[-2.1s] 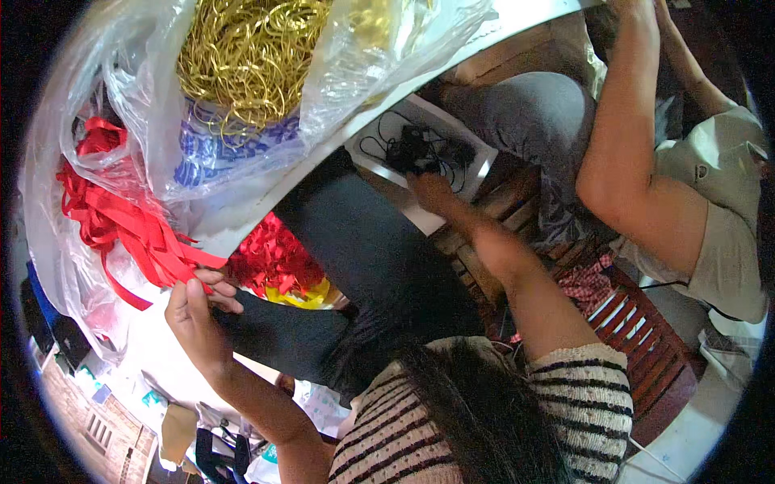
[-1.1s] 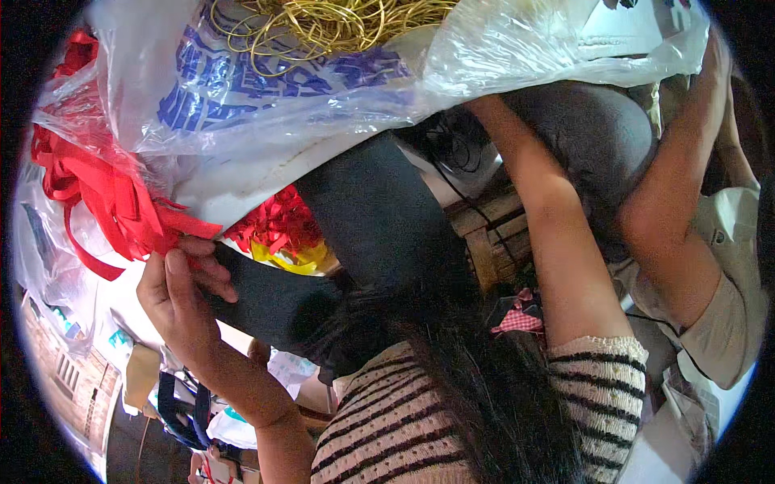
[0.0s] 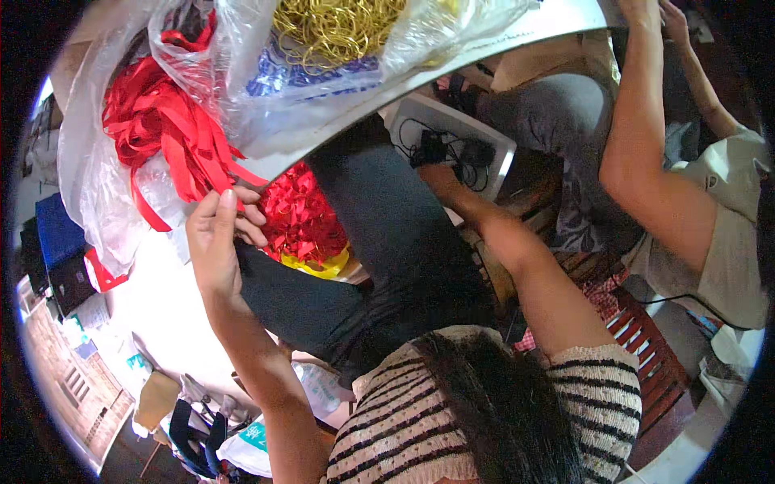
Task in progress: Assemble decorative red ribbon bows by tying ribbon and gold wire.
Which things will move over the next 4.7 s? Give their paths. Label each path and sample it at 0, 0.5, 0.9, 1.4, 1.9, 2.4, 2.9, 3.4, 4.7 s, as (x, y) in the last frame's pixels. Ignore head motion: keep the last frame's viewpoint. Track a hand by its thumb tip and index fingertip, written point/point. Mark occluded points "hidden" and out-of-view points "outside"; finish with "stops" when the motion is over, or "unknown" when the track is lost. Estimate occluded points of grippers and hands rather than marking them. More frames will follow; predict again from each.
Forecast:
white plastic box: (451, 148) (423, 139) (439, 146) (450, 151) (457, 154) (443, 158) (431, 160) (445, 159) (441, 159)
left hand: (225, 189)/(250, 198) (235, 212)/(276, 216) (241, 227)/(262, 222) (273, 224)/(290, 232) (288, 240)/(304, 238) (297, 242)/(312, 239) (278, 268)/(293, 265) (282, 282)/(295, 275) (239, 320)/(241, 315)
right hand: (414, 180)/(419, 177) (400, 178)/(395, 167) (262, 211)/(230, 203) (333, 136)/(292, 112) (435, 193)/(442, 179) (447, 184)/(457, 170) (476, 199)/(486, 179) (497, 200)/(503, 178) (471, 156)/(486, 135)

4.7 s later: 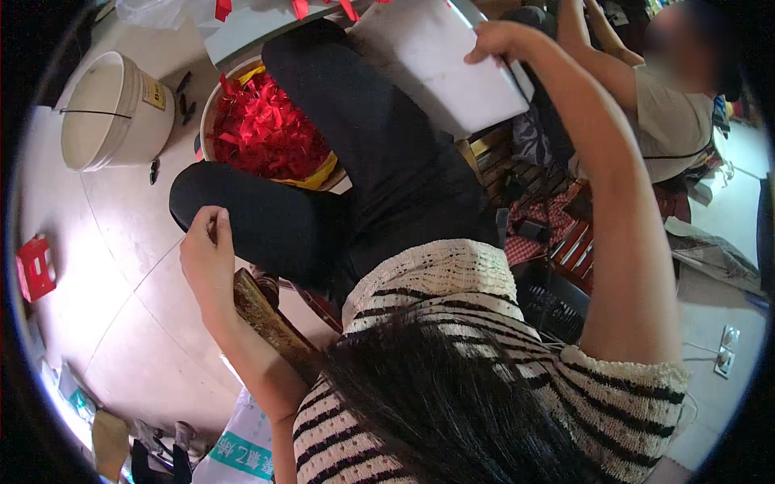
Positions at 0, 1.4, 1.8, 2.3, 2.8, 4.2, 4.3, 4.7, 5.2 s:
white plastic box: (443, 63) (585, 245) (566, 234) (563, 232) (553, 224) (546, 149) stops
left hand: (219, 212)/(219, 213) (225, 222)/(221, 225) (229, 227)/(224, 231) (207, 246)/(204, 244) (205, 242)/(205, 241) (327, 5)/outside outside outside outside
right hand: (467, 62)/(473, 55) (632, 219)/(626, 220) (580, 215)/(578, 223) (572, 248)/(573, 258) (554, 251)/(567, 268) outside outside outside outside

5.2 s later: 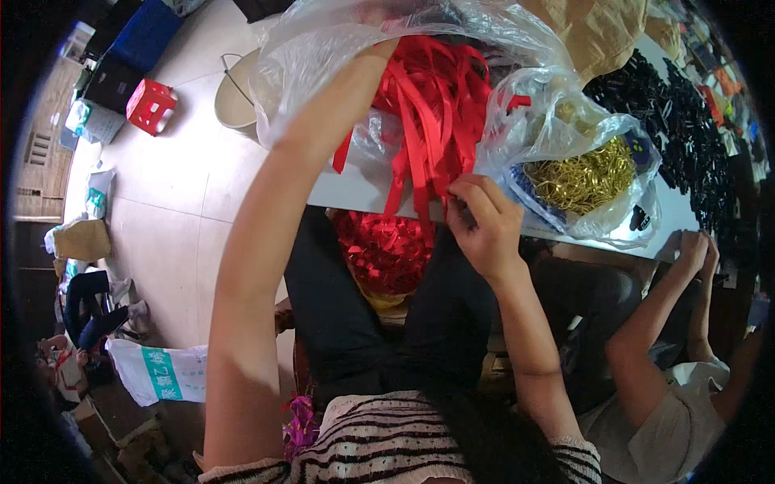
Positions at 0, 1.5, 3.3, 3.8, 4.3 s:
red satin ribbon strip: (436, 151) (389, 300) (420, 280) (422, 308) (422, 307)
left hand: (379, 61)/(400, 30) (384, 244)/(394, 239) (409, 298)/(411, 263) (417, 313)/(411, 272) (415, 311)/(417, 302)
right hand: (453, 202)/(454, 192) (402, 390)/(393, 379) (424, 290)/(434, 262) (437, 312)/(431, 300) (426, 313)/(425, 300)

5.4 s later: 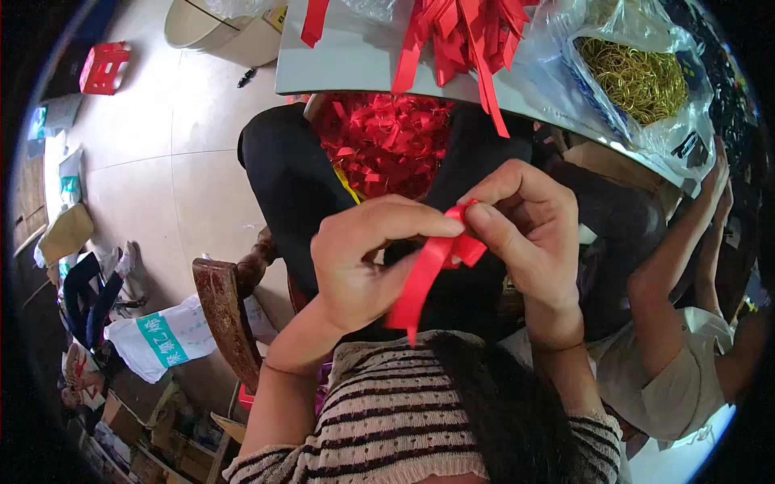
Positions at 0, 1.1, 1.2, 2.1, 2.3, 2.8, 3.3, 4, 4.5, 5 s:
red satin ribbon strip: (453, 240) (477, 215) (489, 214) (505, 214) (453, 171) (494, 251) (480, 196) (510, 209) (501, 207) (493, 213)
gold wire loop: hidden (635, 75) (657, 84) (543, 193) (501, 207) (524, 218) (488, 181) (509, 171) (515, 188) (525, 225)
left hand: (445, 244)/(440, 221) (479, 215)/(476, 199) (493, 213)/(492, 196) (509, 222)/(510, 216) (458, 167)/(468, 155) (492, 251)/(498, 231) (474, 193)/(470, 171) (490, 203)/(475, 163) (478, 199)/(486, 168) (484, 212)/(493, 207)
right hand: (467, 225)/(459, 202) (644, 74)/(643, 75) (658, 81)/(654, 84) (578, 182)/(564, 172) (532, 241)/(524, 230) (538, 189)/(526, 186) (523, 216)/(511, 197) (506, 223)/(518, 214) (527, 209)/(540, 189) (547, 260)/(530, 164)

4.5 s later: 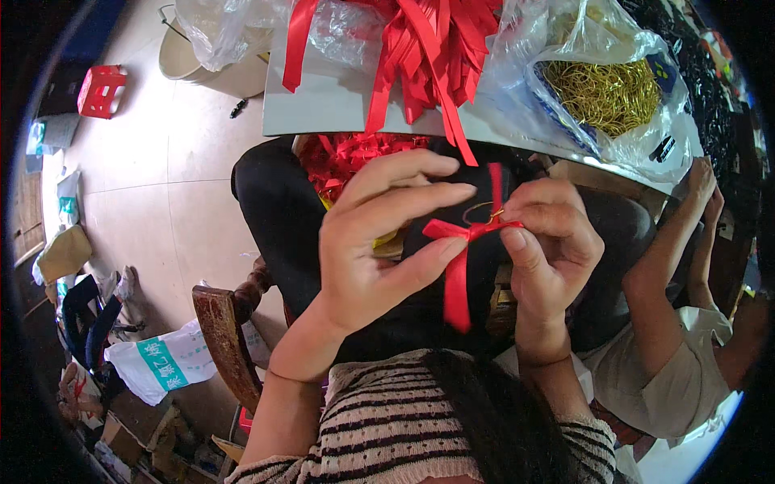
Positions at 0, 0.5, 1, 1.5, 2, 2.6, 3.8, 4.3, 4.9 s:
red satin ribbon strip: (470, 232) (459, 239) (462, 255) (478, 218) (473, 222) (473, 226) (464, 238) (467, 261) (448, 256)
gold wire loop: (482, 214) (489, 249) (484, 228) (480, 209) (474, 208) (466, 206) hidden (466, 257) hidden
left hand: (448, 227)/(453, 198) (447, 240)/(462, 234) (445, 242)/(466, 238) (467, 234)/(459, 213) (461, 236)/(458, 223) (462, 235)/(451, 224) (464, 252)/(458, 240) (449, 255)/(421, 268) (446, 267)/(442, 253)
right hand: (496, 232)/(507, 213) (510, 280)/(497, 190) (480, 210)/(490, 201) (491, 215)/(509, 209) (483, 221)/(499, 213) (482, 210)/(490, 218) (476, 236)/(494, 221) (487, 251)/(497, 247) (459, 285)/(474, 262)

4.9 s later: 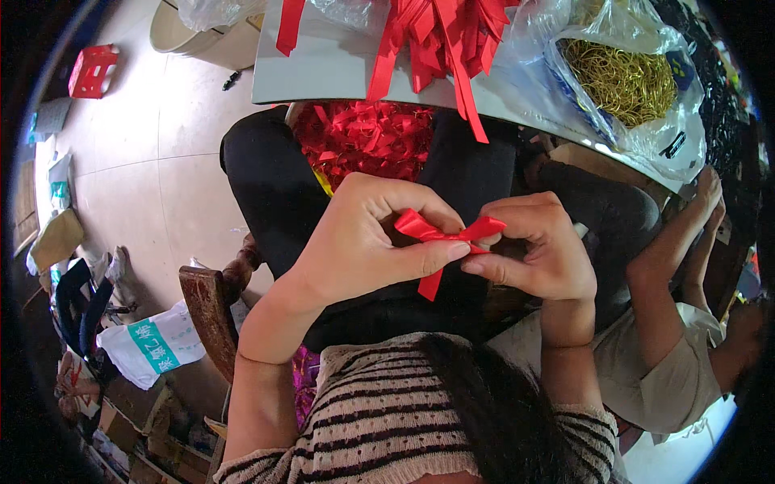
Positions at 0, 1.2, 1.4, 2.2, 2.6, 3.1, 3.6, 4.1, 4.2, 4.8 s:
red satin ribbon strip: (455, 240) (457, 236) (439, 231) hidden hidden hidden hidden hidden hidden hidden
red satin ribbon strip: hidden hidden hidden (453, 58) (458, 59) (467, 52) (494, 78) (386, 190) (410, 205) (393, 236)
left hand: (454, 252)/(449, 235) (448, 222)/(423, 243) (420, 235)/(394, 233) (392, 174)/(393, 164) (474, 110)/(457, 137) (491, 123)/(491, 161) (482, 75)/(505, 90) unknown
right hand: (466, 271)/(482, 246) (472, 228)/(483, 229) (475, 218)/(481, 220) (487, 127)/(495, 117) (482, 143)/(509, 137) (523, 209)/(526, 188) (514, 162)/(518, 149) (428, 296)/(421, 288) (436, 285)/(431, 274) (417, 345)/(409, 327)

